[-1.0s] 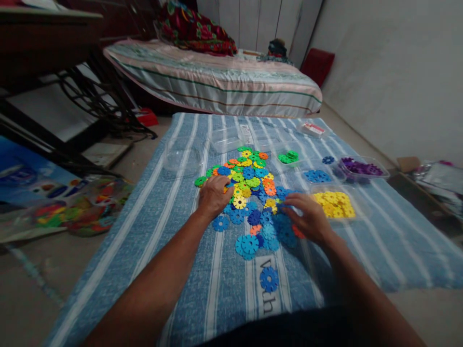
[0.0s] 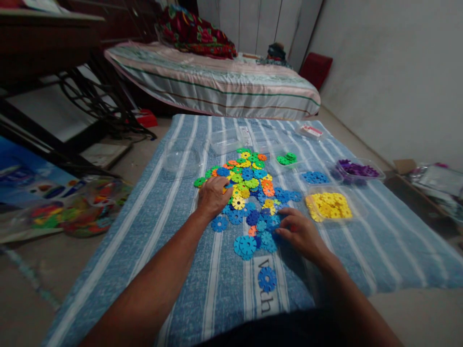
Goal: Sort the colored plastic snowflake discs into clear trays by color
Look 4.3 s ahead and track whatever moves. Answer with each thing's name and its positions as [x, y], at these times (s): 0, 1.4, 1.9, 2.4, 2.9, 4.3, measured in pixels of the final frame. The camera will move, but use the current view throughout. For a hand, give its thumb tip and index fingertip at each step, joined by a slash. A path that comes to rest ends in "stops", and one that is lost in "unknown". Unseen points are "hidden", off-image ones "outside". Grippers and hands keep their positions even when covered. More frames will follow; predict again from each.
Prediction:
blue snowflake disc: hidden [272, 214] [271, 217] [304, 166] [299, 177] [299, 177]
right hand: [276, 230]/[280, 232] [267, 233]/[265, 226] [274, 224]/[271, 226] [302, 178]/[300, 178] [286, 212]/[283, 211] [270, 211]/[269, 206]

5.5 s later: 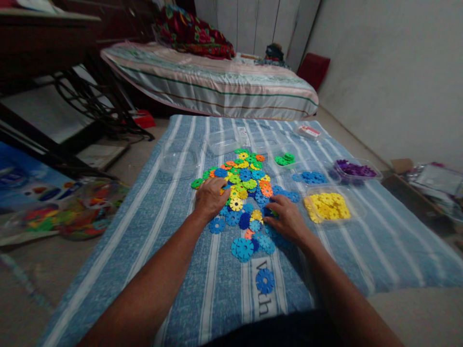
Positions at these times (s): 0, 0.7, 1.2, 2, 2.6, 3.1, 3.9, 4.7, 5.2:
blue snowflake disc: [266, 211] [293, 168] [283, 172] [283, 172] hidden hidden hidden hidden hidden
blue snowflake disc: hidden hidden hidden hidden hidden hidden [284, 205] [309, 173] hidden
right hand: [266, 218]/[264, 210] [294, 184]/[291, 183] [269, 217]/[271, 218] [271, 182]/[271, 182] [288, 168]/[288, 168] [280, 200]/[282, 195] [282, 210]/[281, 199] [308, 176]/[307, 171] [281, 210]/[284, 210]

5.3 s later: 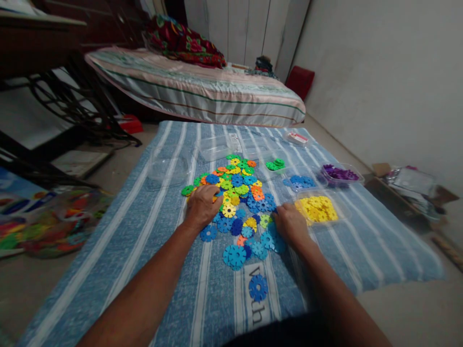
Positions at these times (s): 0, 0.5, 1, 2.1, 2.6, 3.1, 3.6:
blue snowflake disc: hidden hidden hidden [269, 199] [268, 200] [269, 208] [269, 209]
right hand: [275, 215]/[277, 216] [285, 214]/[280, 219] [285, 187]/[284, 187] [286, 190]/[283, 186] [265, 202]/[269, 203] [273, 199]/[271, 205] [267, 213]/[269, 211]

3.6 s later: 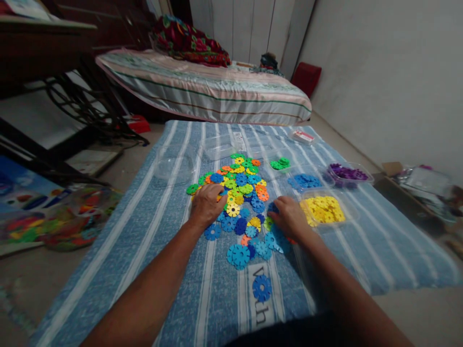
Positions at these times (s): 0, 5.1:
right hand: [271, 212]/[272, 210] [236, 283]/[236, 293]

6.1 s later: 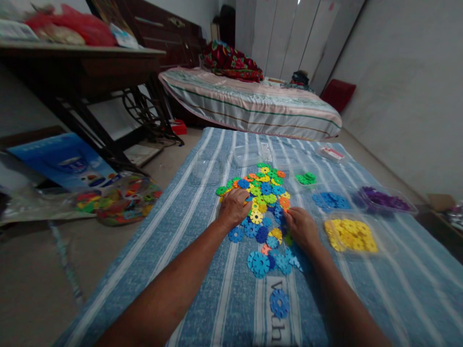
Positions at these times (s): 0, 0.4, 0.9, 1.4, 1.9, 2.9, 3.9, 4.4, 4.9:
right hand: [285, 213]/[283, 218] [285, 215]/[282, 216] [287, 215]/[283, 215] [278, 218]/[278, 210] [290, 211]/[284, 211] [276, 220]/[277, 222] [283, 211]/[279, 214] [281, 210]/[281, 212] [291, 207]/[284, 209]

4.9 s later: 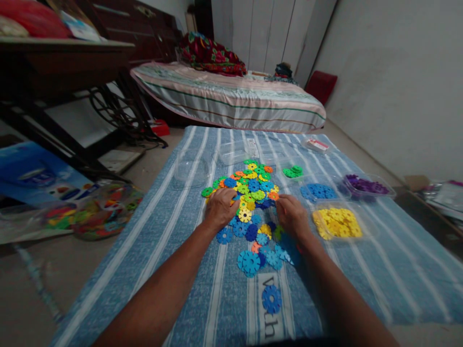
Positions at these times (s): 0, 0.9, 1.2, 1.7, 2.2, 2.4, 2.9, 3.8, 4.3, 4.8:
left hand: [237, 200]/[237, 200] [237, 200]/[237, 199] [237, 200]/[237, 198] [237, 201]/[237, 199] [241, 201]/[242, 202] [238, 195]/[238, 196] [216, 227]/[210, 231] [253, 230]/[256, 221] [254, 228]/[256, 223] [255, 233]/[258, 223]
right hand: [279, 202]/[273, 206] [272, 203]/[272, 201] [273, 204]/[273, 204] [273, 203]/[273, 203] [274, 204]/[274, 204] [274, 204]/[273, 204] [273, 204]/[273, 204] [273, 204]/[273, 204] [265, 212]/[264, 212] [266, 211]/[264, 211]

